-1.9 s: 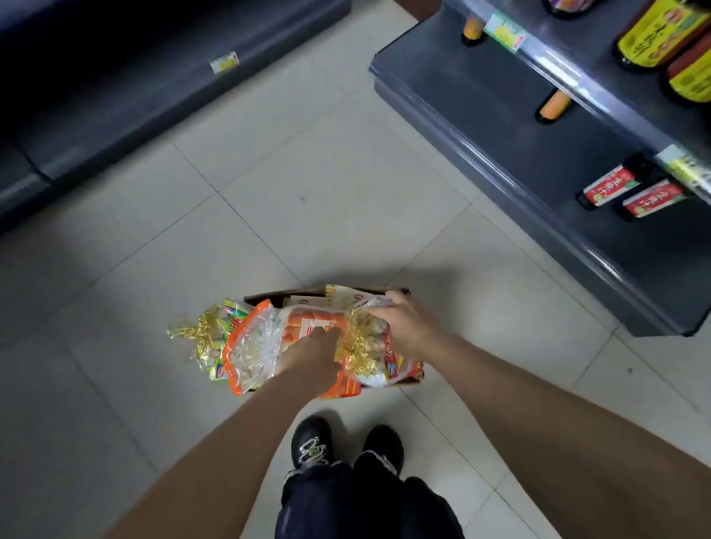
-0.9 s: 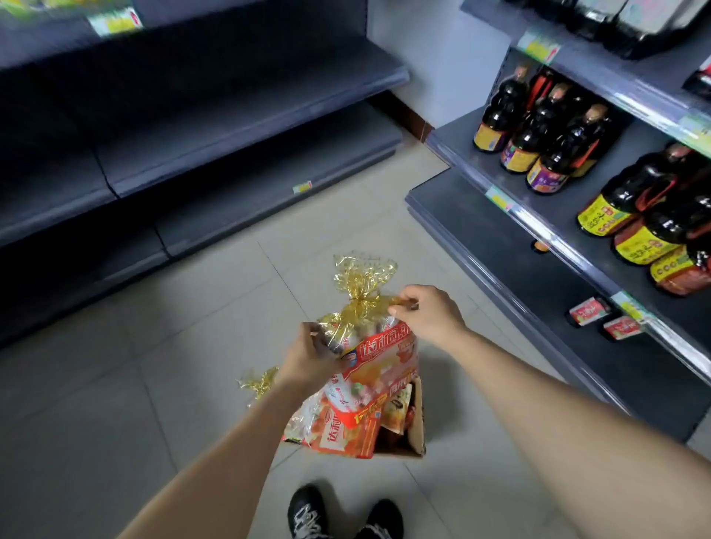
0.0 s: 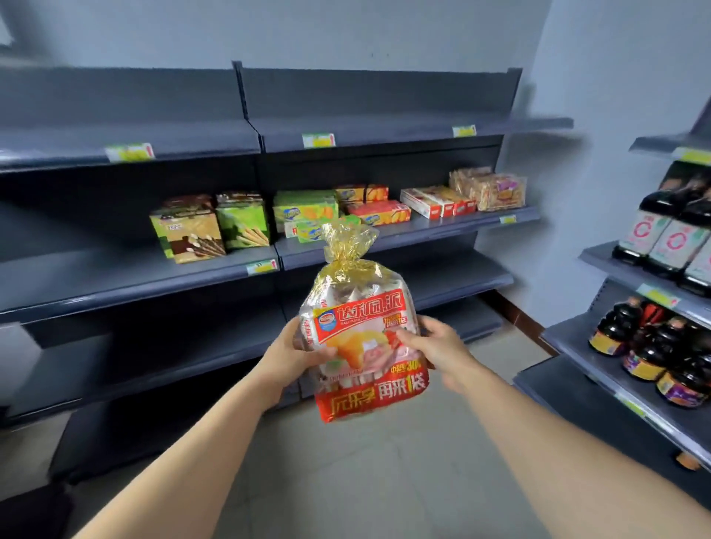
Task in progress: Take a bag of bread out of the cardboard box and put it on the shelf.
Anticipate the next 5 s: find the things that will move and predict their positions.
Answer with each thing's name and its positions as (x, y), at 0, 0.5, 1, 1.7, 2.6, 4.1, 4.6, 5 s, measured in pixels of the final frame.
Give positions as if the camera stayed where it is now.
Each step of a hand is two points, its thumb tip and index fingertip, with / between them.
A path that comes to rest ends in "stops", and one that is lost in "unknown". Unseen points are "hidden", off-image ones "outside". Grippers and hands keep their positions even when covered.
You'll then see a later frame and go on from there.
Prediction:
red and pink bread bag with gold tie: (361, 339) (325, 223) (346, 128) (393, 79) (441, 80) stops
left hand: (340, 353)/(324, 326) (296, 233)/(282, 225) (317, 127)/(307, 123) (365, 74)/(359, 73) (426, 82)/(422, 83) (429, 94)/(421, 90) (434, 101)/(433, 100) (438, 106)/(434, 103)
right hand: (393, 331)/(398, 323) (351, 223)/(363, 220) (374, 137)/(378, 130) (415, 81)/(424, 75) (461, 85)/(463, 82) (454, 97)/(453, 92) (461, 102)/(461, 95) (474, 109)/(470, 103)

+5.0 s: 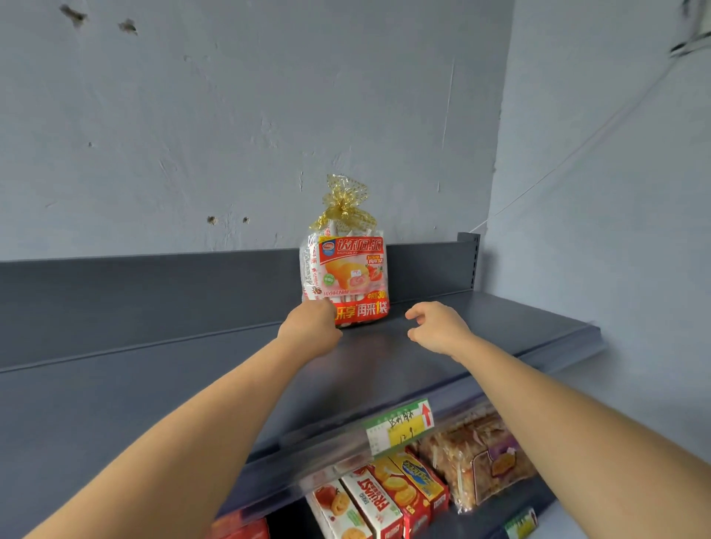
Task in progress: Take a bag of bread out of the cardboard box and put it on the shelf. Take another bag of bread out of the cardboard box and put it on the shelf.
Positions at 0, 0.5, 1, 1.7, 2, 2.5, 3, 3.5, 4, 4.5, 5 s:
left hand: (336, 327)/(330, 316) (373, 349)/(371, 337) outside/(475, 533) unknown
right hand: (417, 330)/(406, 311) (489, 385)/(478, 359) outside unknown

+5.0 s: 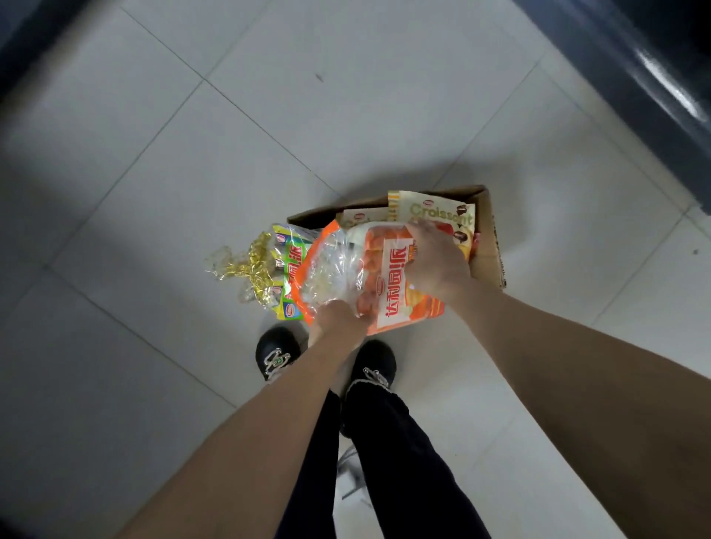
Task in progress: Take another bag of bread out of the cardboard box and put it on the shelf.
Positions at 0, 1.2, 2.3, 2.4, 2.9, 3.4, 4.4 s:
orange bread bag with clear top: (375, 276) outside hidden hidden hidden hidden hidden
left hand: (372, 308)/(352, 329) outside unknown
right hand: (410, 264)/(402, 224) outside unknown

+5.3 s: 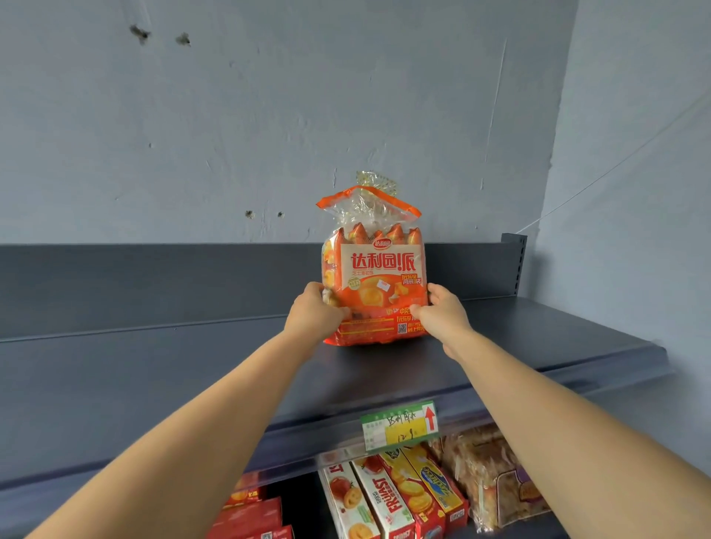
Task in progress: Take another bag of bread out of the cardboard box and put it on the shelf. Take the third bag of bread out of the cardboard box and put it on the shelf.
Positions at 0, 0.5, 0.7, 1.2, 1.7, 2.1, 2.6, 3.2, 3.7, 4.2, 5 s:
orange bread bag with clear top: (375, 278) (369, 281) (344, 277) stops
left hand: (351, 307)/(326, 288) (343, 327)/(335, 312) (348, 339)/(344, 321) (377, 487)/(388, 446) outside unknown
right hand: (411, 302)/(416, 289) (422, 327)/(434, 311) (438, 344)/(452, 327) outside/(555, 528) unknown

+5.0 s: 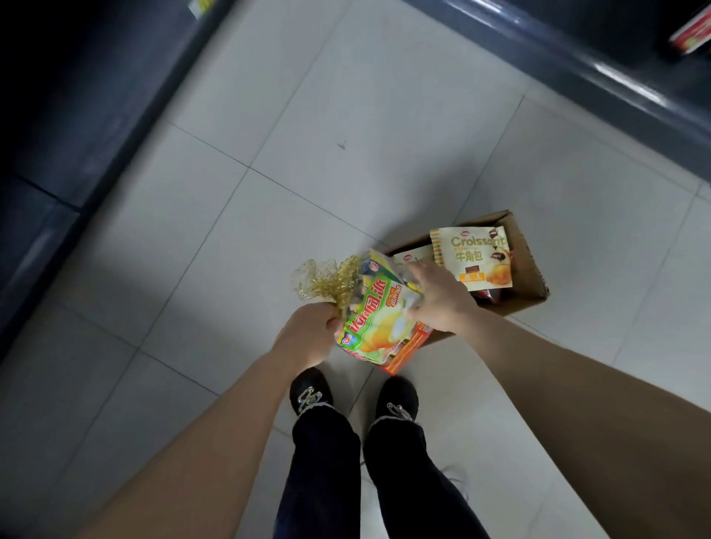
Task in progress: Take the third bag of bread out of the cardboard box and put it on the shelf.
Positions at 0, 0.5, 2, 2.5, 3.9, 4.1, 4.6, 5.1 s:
green bread bag with gold tie: (378, 313) (337, 263) hidden hidden hidden hidden hidden hidden
left hand: (329, 319)/(331, 334) (225, 237)/(248, 242) unknown
right hand: (406, 310)/(405, 265) (369, 279)/(386, 228) unknown

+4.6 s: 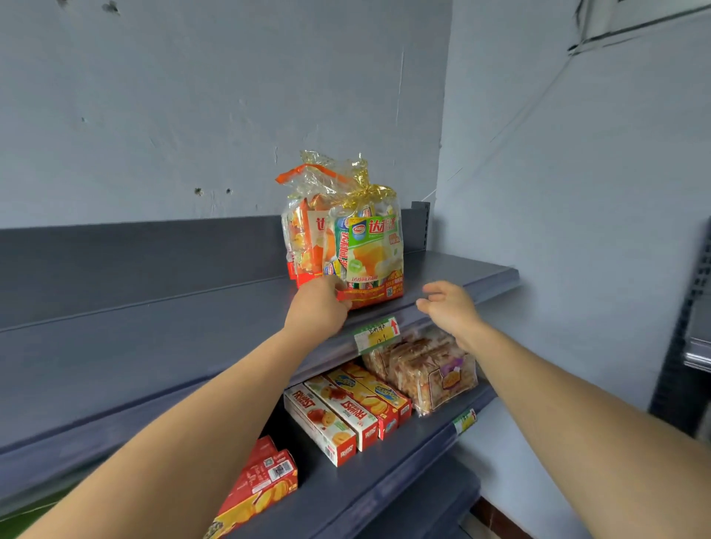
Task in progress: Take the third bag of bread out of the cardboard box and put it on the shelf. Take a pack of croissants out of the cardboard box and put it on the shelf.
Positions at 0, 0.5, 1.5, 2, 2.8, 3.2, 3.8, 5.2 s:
left hand: (346, 299)/(341, 284) (368, 420)/(377, 408) outside unknown
right hand: (419, 302)/(423, 288) (487, 449)/(490, 422) unknown

